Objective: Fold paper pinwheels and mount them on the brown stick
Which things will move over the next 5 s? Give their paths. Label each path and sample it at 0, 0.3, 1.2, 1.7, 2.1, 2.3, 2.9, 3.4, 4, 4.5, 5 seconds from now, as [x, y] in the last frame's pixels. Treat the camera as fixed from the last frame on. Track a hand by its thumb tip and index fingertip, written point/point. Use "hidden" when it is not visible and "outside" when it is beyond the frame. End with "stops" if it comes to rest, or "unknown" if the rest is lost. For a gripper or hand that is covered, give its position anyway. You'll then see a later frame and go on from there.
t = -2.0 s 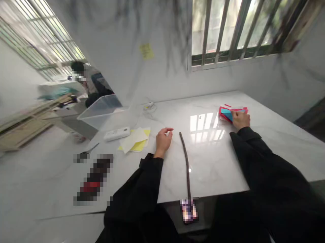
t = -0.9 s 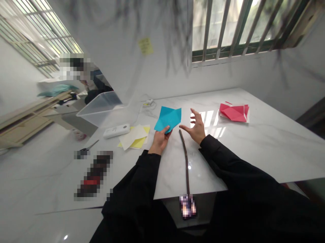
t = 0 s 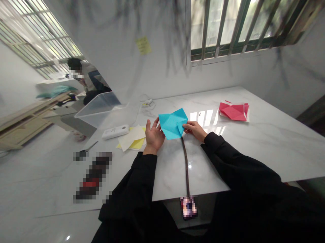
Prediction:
blue folded paper: [173, 124] [173, 128] [178, 131] [177, 131] [178, 131] [179, 129] [180, 128] [182, 124] [181, 121] stops
left hand: [151, 118]/[161, 118] [167, 121]/[172, 121] [176, 128]/[173, 124] [175, 128]/[174, 124] [176, 129]/[174, 124] [177, 129]/[175, 125] [174, 126]/[173, 128] [173, 128]/[171, 120] [180, 131]/[178, 128] [180, 131]/[172, 119] [179, 130]/[177, 125]
right hand: [182, 125]/[185, 129] [181, 127]/[183, 130] [179, 128]/[180, 129] [179, 130]/[178, 129] [178, 131]/[178, 132] [179, 128]/[180, 129] [180, 127]/[180, 128] [183, 122]/[183, 124] stops

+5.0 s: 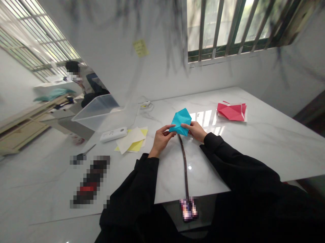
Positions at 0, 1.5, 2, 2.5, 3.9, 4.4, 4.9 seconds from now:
blue folded paper: [181, 122] [172, 117] [172, 118] [171, 123] [173, 117] stops
left hand: [177, 132]/[175, 127] [173, 128]/[171, 127] [162, 126]/[157, 126] [169, 128]/[165, 128] [171, 127]/[168, 126] [168, 125]/[167, 127] [169, 126]/[162, 119]

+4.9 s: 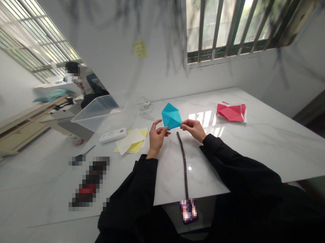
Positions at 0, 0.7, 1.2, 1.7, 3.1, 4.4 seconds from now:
blue folded paper: [172, 116] [174, 117] [171, 120] [172, 124] [181, 126] [181, 125]
left hand: [169, 127]/[162, 120] [171, 128]/[167, 123] [174, 131]/[171, 126] [174, 131]/[173, 129] [175, 131]/[171, 127] [171, 127]/[172, 133]
right hand: [180, 126]/[181, 125] [179, 128]/[179, 126] [179, 129]/[177, 125] [179, 130]/[178, 121] [179, 128]/[184, 131] [179, 128]/[184, 130]

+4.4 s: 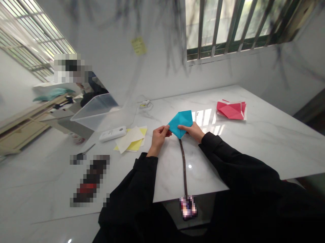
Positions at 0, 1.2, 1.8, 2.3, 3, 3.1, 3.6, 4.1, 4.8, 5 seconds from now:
blue folded paper: [180, 124] [178, 131] [179, 124] [179, 124] [173, 126] [172, 126] [173, 128] [173, 129] [176, 131] [175, 131]
left hand: [170, 125]/[171, 131] [174, 130]/[172, 130] [177, 132]/[175, 130] [177, 129]/[172, 127] [172, 128]/[165, 122] [171, 128]/[165, 123] [172, 128]/[166, 122] [172, 128]/[167, 122] [175, 130]/[173, 125] [176, 131]/[174, 126]
right hand: [178, 126]/[183, 128] [177, 137]/[177, 133] [178, 129]/[181, 130] [177, 128]/[183, 131] [182, 120]/[184, 123] [187, 114]/[183, 123] [180, 122]/[179, 128] [179, 127]/[181, 130] [178, 129]/[181, 133] [177, 129]/[180, 132]

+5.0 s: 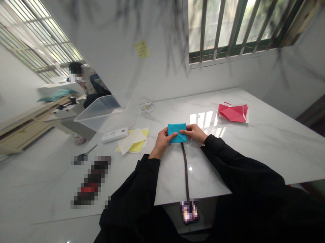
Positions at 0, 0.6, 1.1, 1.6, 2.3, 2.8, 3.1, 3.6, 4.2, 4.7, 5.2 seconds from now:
blue folded paper: [177, 133] [177, 133] [177, 135] [170, 129] [170, 129] [177, 131] [178, 130] [178, 130] [176, 132] [174, 133] [173, 131]
left hand: [178, 133]/[176, 128] [178, 133]/[176, 130] [179, 135]/[177, 132] [172, 129]/[170, 127] [171, 128]/[169, 127] [176, 130]/[175, 127] [175, 131]/[173, 129] [177, 132]/[174, 129] [177, 132]/[175, 129] [176, 132]/[173, 130] [173, 131]/[171, 130]
right hand: [179, 131]/[182, 134] [179, 130]/[182, 134] [183, 125]/[184, 129] [179, 132]/[182, 138] [178, 135]/[181, 139] [179, 132]/[181, 134] [180, 130]/[182, 133] [180, 131]/[181, 133] [179, 133]/[180, 134] [180, 139]/[180, 134] [198, 117]/[198, 117]

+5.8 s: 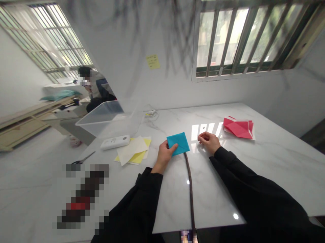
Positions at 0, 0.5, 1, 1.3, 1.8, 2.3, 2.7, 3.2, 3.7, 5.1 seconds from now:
blue folded paper: [178, 144] [179, 144] [182, 145] [182, 145] [182, 144] [183, 144] [184, 143] [184, 145] [185, 144] [194, 143]
brown stick: [190, 185] [190, 185] [190, 185] [190, 185] [190, 185] [190, 185] [190, 185] [190, 185] [190, 185] [170, 173]
left hand: [179, 144]/[176, 142] [179, 145]/[176, 142] [184, 145]/[181, 142] [183, 145]/[181, 141] [184, 145]/[182, 142] [185, 145]/[182, 141] [185, 144]/[183, 140] stops
right hand: [198, 137]/[200, 138] [188, 140]/[190, 140] [185, 144]/[184, 145] [185, 144]/[185, 144] [185, 146]/[184, 145] [185, 144]/[185, 145] [185, 144]/[190, 131] [185, 145]/[186, 140] [184, 146]/[185, 140] [194, 145]/[193, 143]

